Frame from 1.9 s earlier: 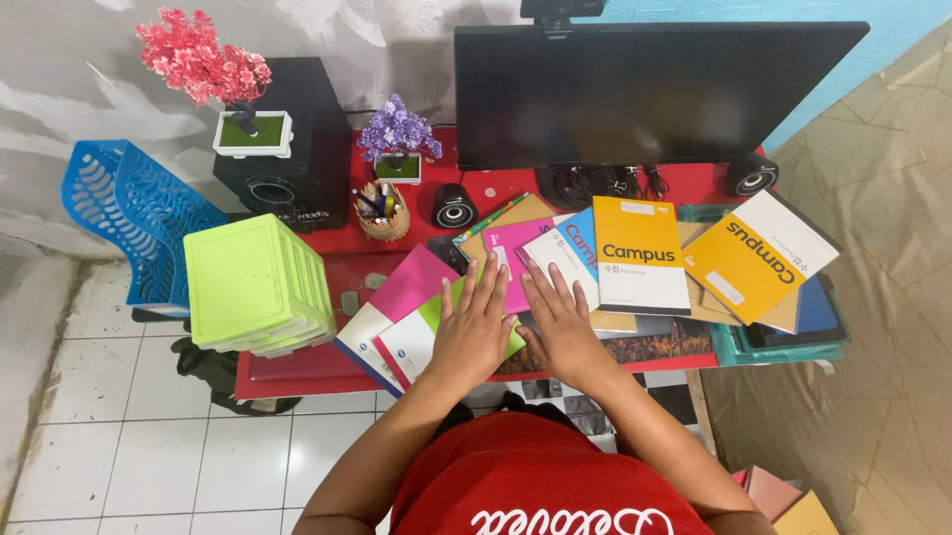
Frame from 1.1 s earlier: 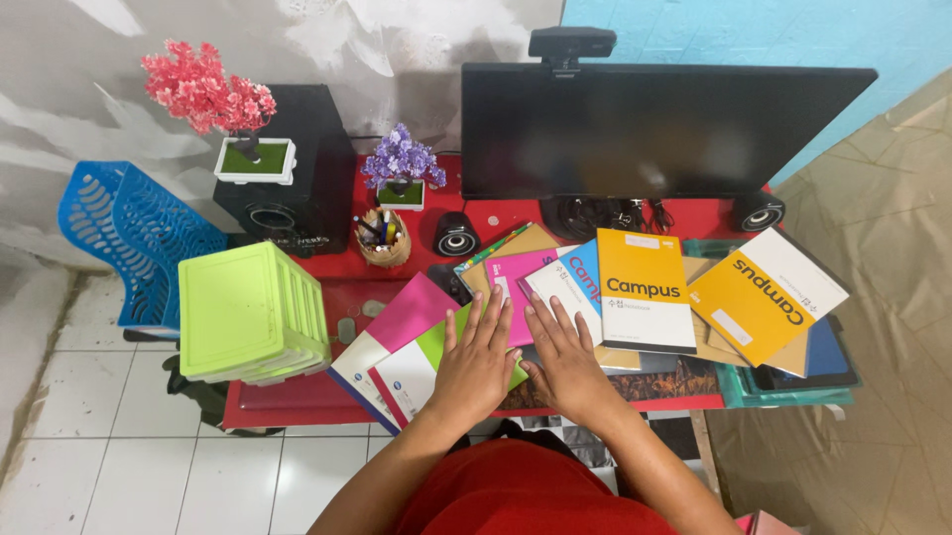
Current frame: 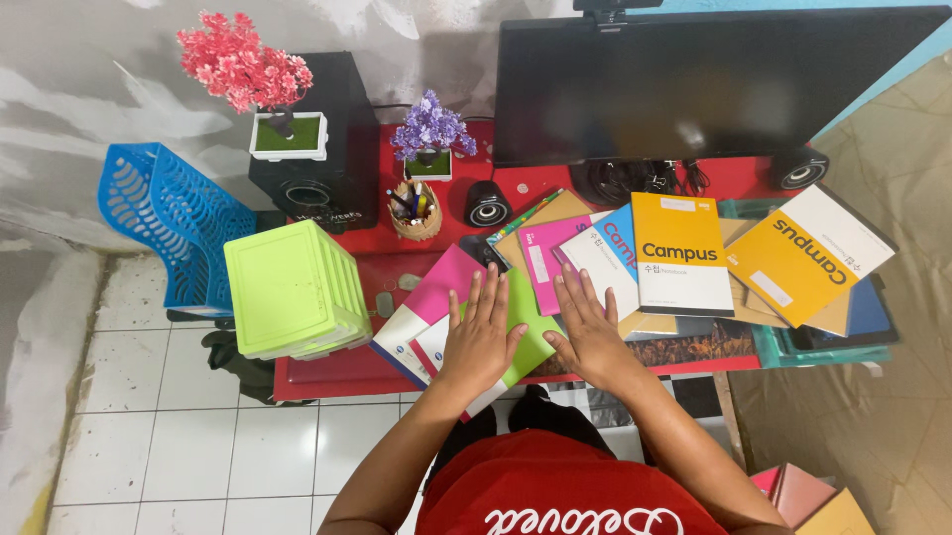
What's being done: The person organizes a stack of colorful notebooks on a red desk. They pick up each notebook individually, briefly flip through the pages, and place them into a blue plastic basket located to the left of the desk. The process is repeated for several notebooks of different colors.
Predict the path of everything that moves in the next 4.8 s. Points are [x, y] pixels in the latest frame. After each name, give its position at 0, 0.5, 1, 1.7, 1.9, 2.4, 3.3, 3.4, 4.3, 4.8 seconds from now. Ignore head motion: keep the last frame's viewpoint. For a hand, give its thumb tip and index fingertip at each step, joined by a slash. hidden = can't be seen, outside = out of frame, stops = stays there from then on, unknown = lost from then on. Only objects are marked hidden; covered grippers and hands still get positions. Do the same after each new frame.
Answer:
green and white Campus notebook: [506, 324] [506, 324] [506, 324] [506, 324] [506, 324] [506, 324] [453, 325] [445, 321] [583, 263] [575, 274]
left hand: [525, 326]/[501, 278] [521, 331]/[501, 278] [524, 335]/[534, 299] [449, 310]/[425, 331] [431, 316]/[423, 339] [464, 362]/[460, 315] [466, 362]/[459, 315] [461, 338]/[453, 302] [467, 352]/[484, 311] [478, 329]/[478, 298]
right hand: [547, 333]/[558, 278] [533, 337]/[553, 282] [545, 346]/[558, 301] [558, 330]/[556, 357] [528, 315]/[518, 328] [505, 397]/[477, 341] [510, 383]/[485, 348] [504, 374]/[483, 346] [639, 274]/[632, 265] [609, 276]/[620, 260]

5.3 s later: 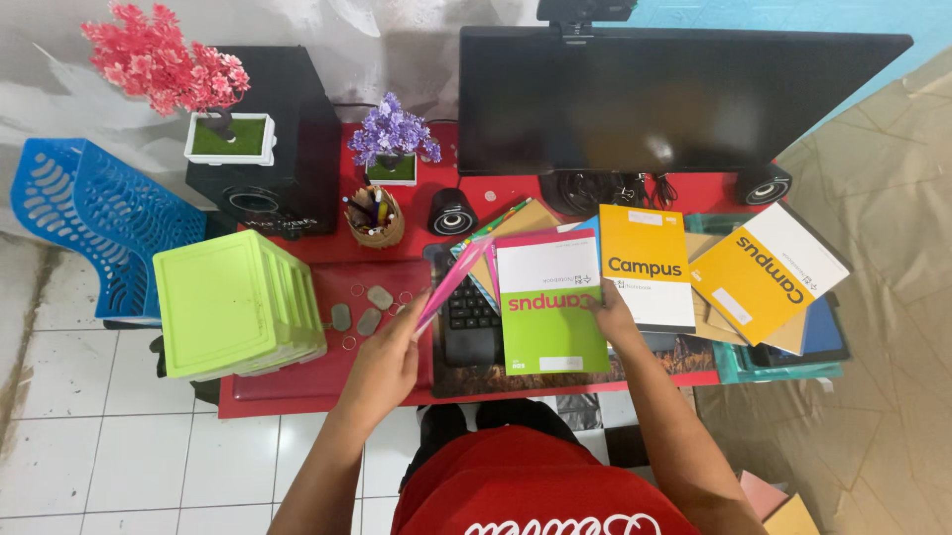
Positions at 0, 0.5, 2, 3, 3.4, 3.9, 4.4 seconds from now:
green and white Campus notebook: [552, 303] [632, 268] [478, 303] [437, 314] stops
pink Campus notebook with handwritten label: [451, 285] [486, 295] [429, 274] [380, 276] [383, 276] stops
blue and white Campus notebook: [588, 224] [588, 224] [588, 224] [588, 224] [543, 282] [540, 288] [379, 320]
left hand: [414, 340]/[423, 290] [452, 294]/[445, 269] [456, 317]/[439, 290] [414, 321]/[396, 294] [415, 320]/[394, 290] [414, 323]/[385, 285] [416, 322]/[409, 294]
right hand: [586, 298]/[589, 278] [666, 277]/[673, 253] [468, 357]/[459, 319] [556, 323]/[563, 287] [549, 316]/[569, 281] [570, 305]/[567, 277] [559, 308]/[539, 292]

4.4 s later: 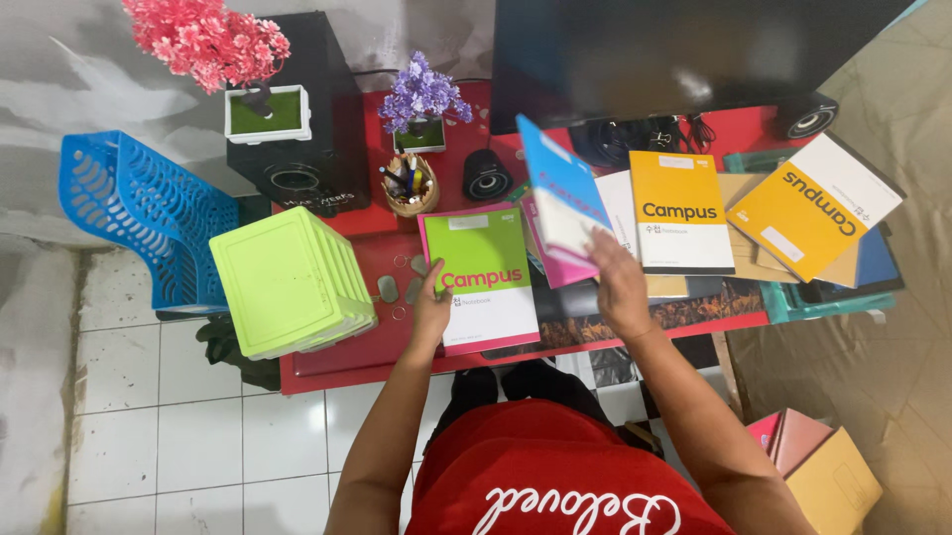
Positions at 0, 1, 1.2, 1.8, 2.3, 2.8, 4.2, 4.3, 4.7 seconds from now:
green and white Campus notebook: [480, 279] [429, 260] [427, 260] [417, 268] [409, 272] [406, 277] [444, 266] [449, 265] [475, 290]
pink Campus notebook with handwritten label: [424, 244] [416, 252] [414, 248] [404, 261] [396, 265] [395, 266] [439, 243] stops
blue and white Campus notebook: [565, 196] [494, 277] [494, 279] [485, 286] [468, 285] [407, 271] [448, 274] [454, 272] [482, 293]
pink Campus notebook with round sticker: [562, 260] [562, 260] [587, 224] [596, 225] [555, 211] [434, 285] [483, 288] [487, 284] [527, 277]
left hand: [452, 288]/[443, 260] [460, 298]/[422, 261] [458, 298]/[419, 264] [451, 307]/[411, 271] [448, 307]/[426, 282] [443, 308]/[427, 289] [440, 277]/[449, 274] [441, 274]/[456, 274] [421, 274]/[427, 271]
right hand: [606, 261]/[586, 244] [573, 281]/[568, 258] [585, 287]/[577, 249] [583, 265]/[573, 242] [622, 160]/[630, 143] [451, 285]/[444, 258] [530, 264]/[522, 250] [539, 261]/[531, 243] [570, 257]/[566, 244]

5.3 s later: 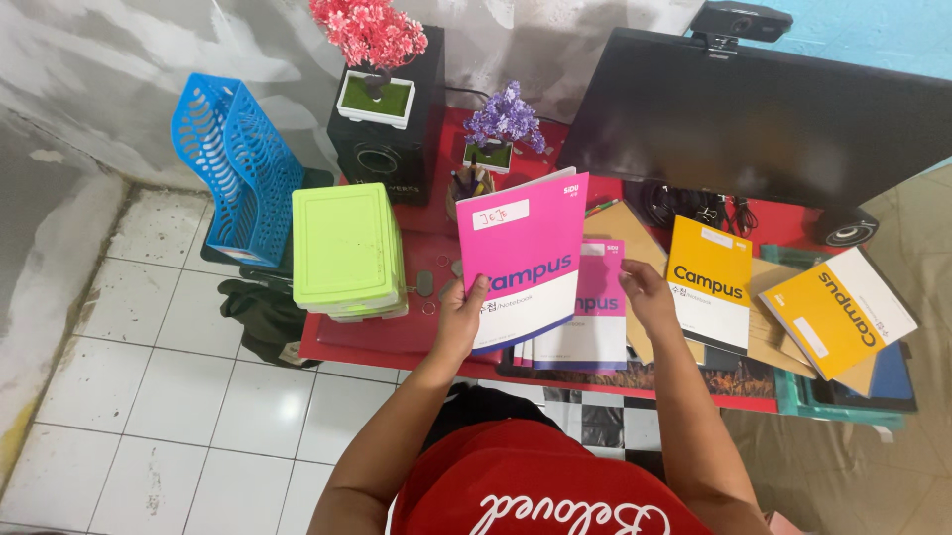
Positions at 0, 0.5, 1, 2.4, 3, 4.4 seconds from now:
pink Campus notebook with handwritten label: [522, 265] [557, 284] [570, 286] [574, 281] [572, 273] [62, 130]
left hand: [485, 277]/[494, 287] [501, 282]/[514, 280] [511, 279]/[520, 270] [516, 271]/[524, 264] [515, 267]/[525, 256] [40, 170]/[29, 146]
right hand: [620, 275]/[623, 264] [613, 265]/[607, 241] [626, 270]/[622, 244] [637, 275]/[633, 248] [630, 286]/[625, 270] [130, 119]/[113, 94]

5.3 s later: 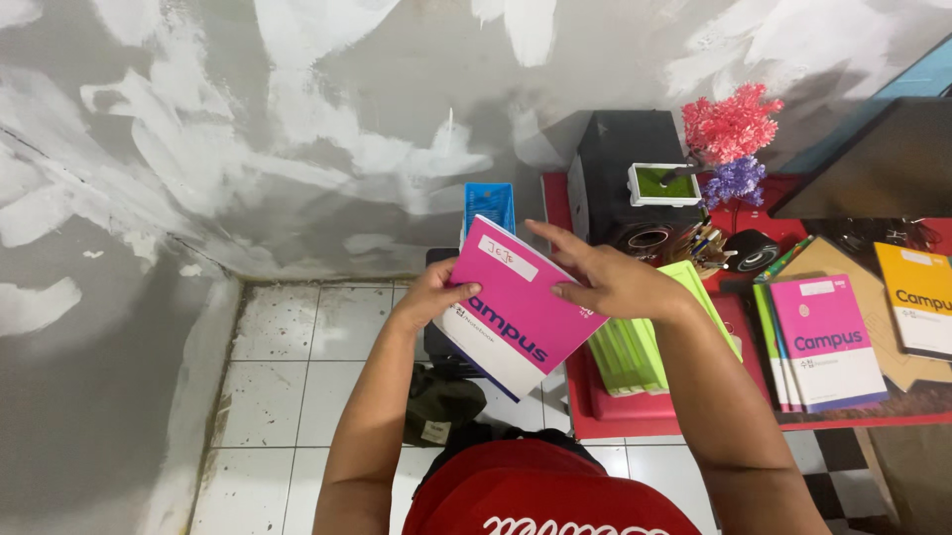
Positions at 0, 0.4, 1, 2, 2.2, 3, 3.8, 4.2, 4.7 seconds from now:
pink Campus notebook with handwritten label: [513, 305] [535, 294] [486, 262] [478, 272] [477, 275] [496, 272] [492, 270] [503, 271] [503, 271]
left hand: [479, 289]/[483, 271] [452, 252]/[456, 239] [459, 304]/[450, 283] [471, 318]/[462, 290] [471, 318]/[463, 290] [468, 319]/[461, 292] [466, 317]/[463, 289] [467, 319]/[444, 285] [595, 363]/[599, 331]
right hand: [559, 292]/[532, 224] [568, 286]/[545, 245] [501, 256]/[495, 223] [489, 278]/[487, 248] [487, 281]/[489, 252] [504, 291]/[508, 301] [496, 291]/[504, 283] [507, 300]/[530, 270] [701, 410]/[696, 360]

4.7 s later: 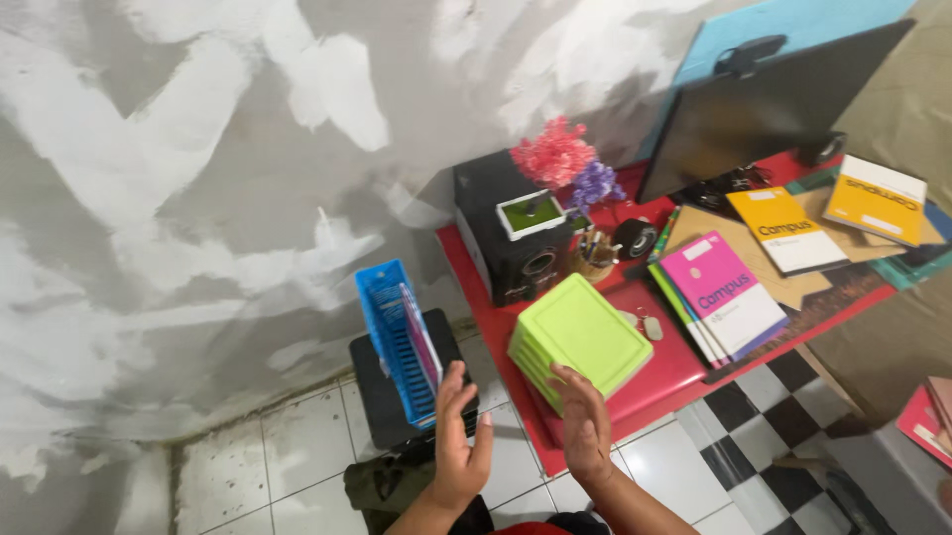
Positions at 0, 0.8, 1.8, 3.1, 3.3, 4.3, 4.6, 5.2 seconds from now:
pink Campus notebook with handwritten label: [421, 336] [421, 336] [421, 336] [421, 336] [421, 336] [421, 336] [421, 336] [412, 304]
pink Campus notebook with round sticker: [723, 294] [723, 294] [731, 274] [814, 229] [805, 234] [652, 459] [598, 455] [513, 361]
left hand: [486, 414]/[475, 384] [855, 379]/[854, 346] [750, 292]/[724, 276] [793, 241]/[772, 231] [804, 240]/[797, 237] [627, 491]/[611, 475] [546, 461]/[531, 442] [436, 345]/[414, 330]
right hand: [586, 422]/[570, 375] [910, 388]/[880, 358] [766, 308]/[758, 277] [894, 223]/[882, 202] [885, 233]/[872, 213] [775, 446]/[718, 418] [690, 466]/[644, 424] [547, 364]/[522, 321]

